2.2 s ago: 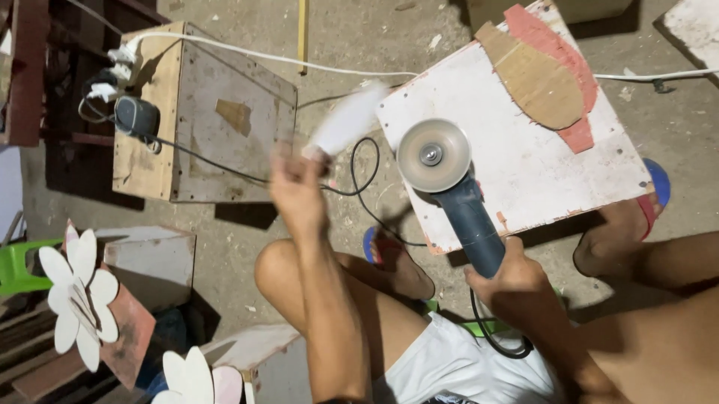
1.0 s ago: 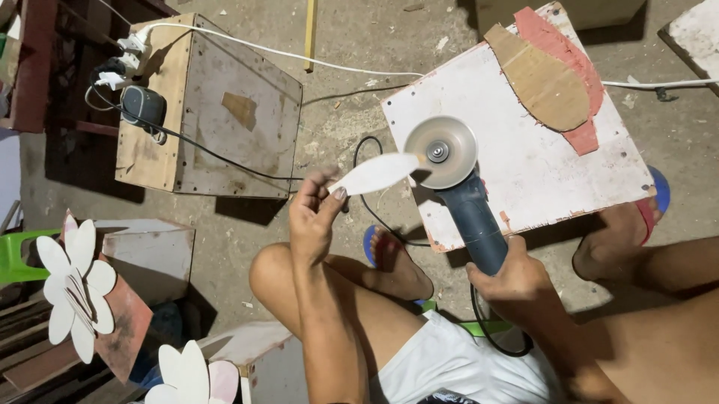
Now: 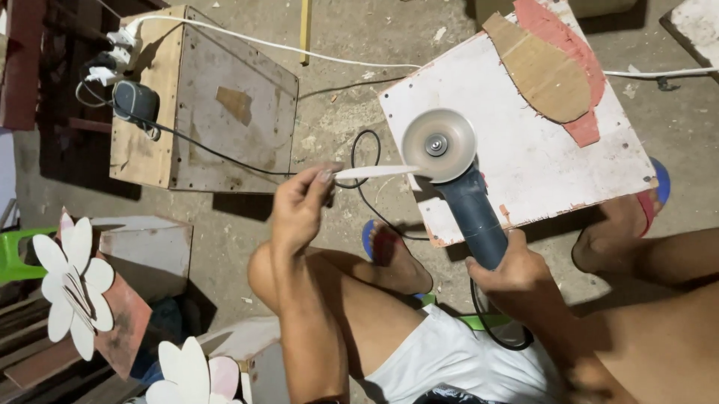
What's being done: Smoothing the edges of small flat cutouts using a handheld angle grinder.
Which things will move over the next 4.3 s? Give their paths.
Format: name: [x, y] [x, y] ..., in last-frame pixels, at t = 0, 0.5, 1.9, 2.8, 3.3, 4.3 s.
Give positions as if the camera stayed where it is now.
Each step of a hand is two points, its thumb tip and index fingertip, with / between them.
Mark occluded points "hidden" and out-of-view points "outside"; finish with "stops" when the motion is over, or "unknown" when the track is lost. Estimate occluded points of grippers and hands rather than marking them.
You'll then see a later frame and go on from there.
small white petal cutout: [374, 172] [340, 167] [289, 216] [275, 268] [262, 243] [387, 162]
left hand: [326, 174]/[339, 167] [300, 174]/[309, 179] [263, 234]/[248, 237] [268, 262]/[284, 268] [269, 294]/[268, 284] [366, 176]/[365, 167]

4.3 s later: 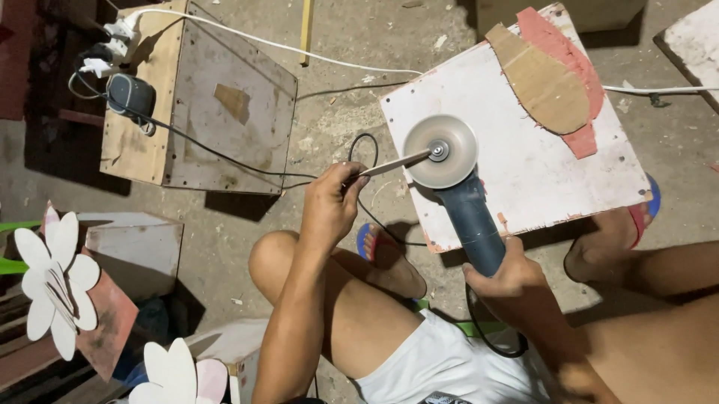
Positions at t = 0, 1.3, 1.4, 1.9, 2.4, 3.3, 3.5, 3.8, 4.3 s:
small white petal cutout: [388, 166] [376, 165] [374, 163] [355, 166] [401, 163] [347, 191] [355, 196] [354, 162] [363, 170]
left hand: [366, 179]/[365, 170] [351, 166]/[349, 178] [349, 163]/[345, 174] [337, 166]/[341, 149] [386, 157]/[390, 147] [313, 189]/[325, 177] [321, 193]/[337, 183] [337, 187]/[342, 181] [332, 171]/[339, 162]

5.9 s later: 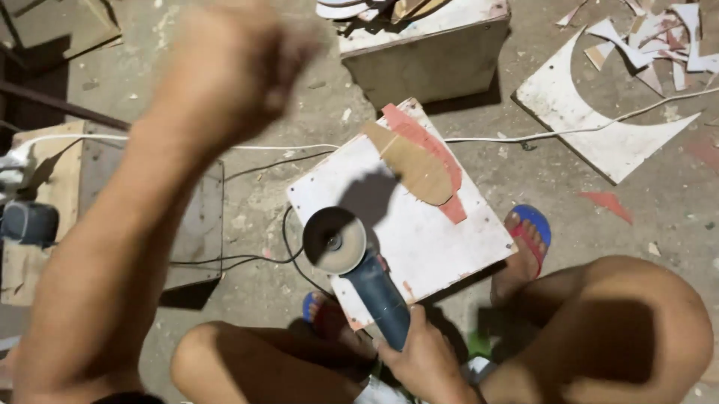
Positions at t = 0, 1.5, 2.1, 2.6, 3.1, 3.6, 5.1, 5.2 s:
blue angle grinder: [365, 278] [361, 274] [251, 338] [254, 350] [259, 350] [272, 335] [280, 253] [281, 251]
tan and red plywood petal cutout: [415, 166] [415, 166] [415, 166] [415, 166] [399, 159] [306, 233] [303, 245] [302, 245]
right hand: [378, 345]/[408, 325] [373, 347]/[402, 321] outside/[308, 370] [369, 263]/[383, 229] [400, 202]/[422, 148] [301, 257]/[305, 219] [304, 255]/[297, 229] [303, 255]/[295, 229]

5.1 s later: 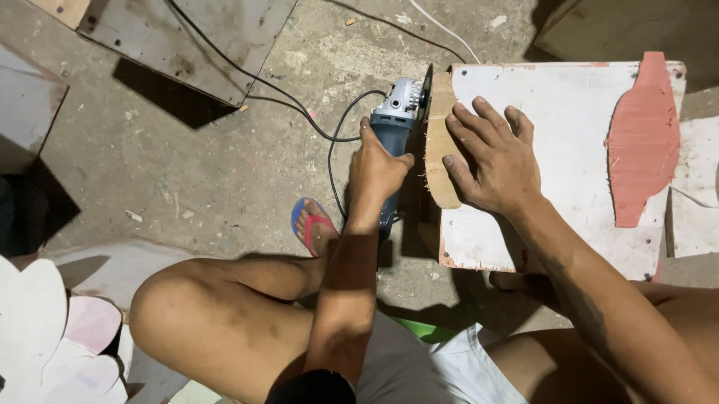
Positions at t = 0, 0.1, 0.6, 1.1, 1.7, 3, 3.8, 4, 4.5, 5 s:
blue angle grinder: [390, 132] [391, 131] [389, 130] [390, 130] [390, 131] [385, 161] [360, 201] [331, 204] [324, 208] [330, 204]
tan and red plywood petal cutout: [440, 144] [441, 143] [438, 143] [439, 144] [441, 142] [442, 141] [439, 138] [451, 126] [491, 155] [449, 173]
left hand: [409, 159]/[367, 121] [408, 158]/[366, 121] [405, 158]/[363, 122] [408, 159]/[364, 124] [412, 157]/[360, 124] [406, 186]/[357, 153] [390, 217]/[354, 209] [359, 215]/[316, 210] [355, 221]/[303, 211] [360, 218]/[302, 204]
right hand: [444, 157]/[448, 120] [443, 157]/[446, 120] [442, 155]/[443, 119] [442, 154]/[443, 119] [446, 154]/[448, 117] [444, 152]/[448, 114] [427, 160]/[449, 115] [442, 168]/[460, 122] [516, 182]/[489, 150] [470, 148]/[451, 145]

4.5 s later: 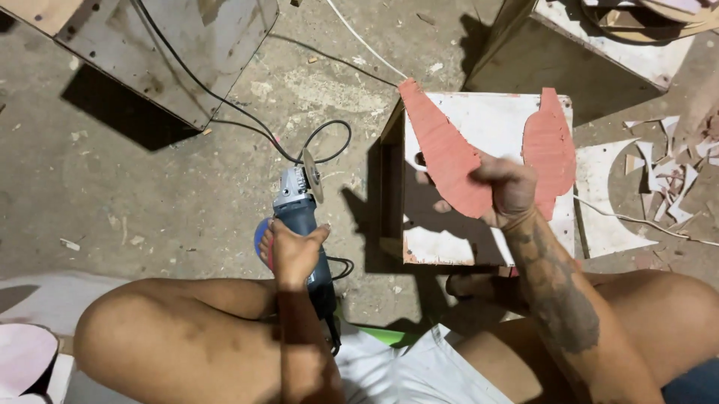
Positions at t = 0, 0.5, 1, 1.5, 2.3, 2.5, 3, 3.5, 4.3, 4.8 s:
blue angle grinder: [298, 218] [301, 218] [314, 216] [312, 215] [312, 219] [314, 218] [336, 187] [344, 162] [339, 153] [341, 159]
tan and red plywood petal cutout: [448, 155] [413, 177] [401, 182] [398, 180] [400, 184] [410, 183] [407, 172] [405, 176] stops
left hand: [329, 228]/[276, 222] [330, 229]/[273, 219] [339, 225]/[308, 224] [339, 228]/[301, 226] [339, 227]/[288, 215] [341, 226]/[307, 229] [359, 208]/[313, 178] [358, 188]/[328, 149] [348, 186]/[330, 141] [353, 189]/[324, 142]
right hand: [469, 175]/[446, 151] [429, 155]/[413, 154] [401, 140]/[388, 116] [418, 166]/[415, 126] [429, 169]/[391, 145] [436, 159]/[391, 151] [416, 187]/[409, 142] [422, 197]/[407, 151] stops

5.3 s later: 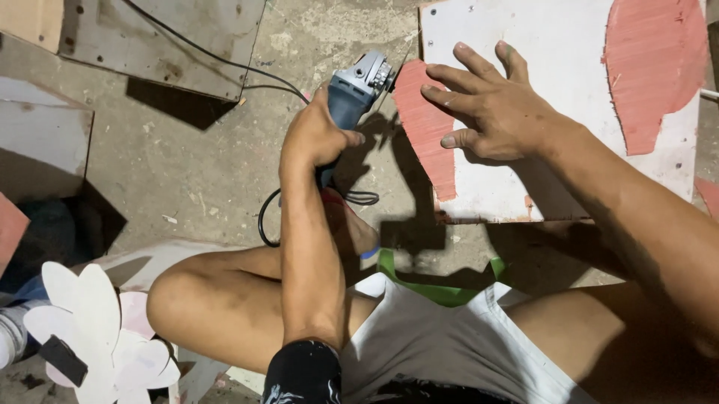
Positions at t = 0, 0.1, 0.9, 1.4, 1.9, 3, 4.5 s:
blue angle grinder: [348, 104] [349, 104] [362, 137] [366, 156] [368, 172] [364, 204] [332, 203]
tan and red plywood petal cutout: [426, 123] [424, 125] [422, 122] [418, 118] [420, 115] [416, 115] [444, 101]
left hand: [361, 142]/[334, 86] [363, 141]/[334, 87] [385, 162]/[334, 126] [390, 177]/[338, 147] [393, 190]/[338, 160] [390, 224]/[334, 186] [367, 217]/[314, 203]
right hand: [444, 141]/[422, 90] [444, 142]/[422, 90] [437, 146]/[427, 89] [430, 146]/[428, 85] [427, 144]/[434, 87] [419, 140]/[438, 84] [455, 94]/[473, 108]

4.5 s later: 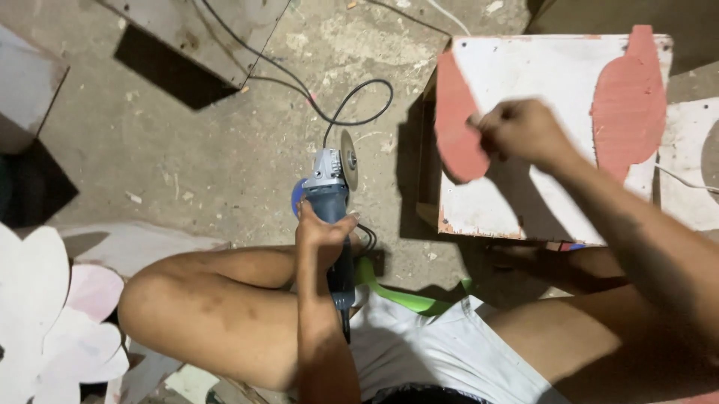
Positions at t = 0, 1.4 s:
blue angle grinder: [328, 203] [394, 120]
tan and red plywood petal cutout: [458, 123] [444, 122]
left hand: [362, 221]/[307, 202] [414, 143]/[365, 107]
right hand: [470, 119]/[482, 134] [449, 131]/[453, 95]

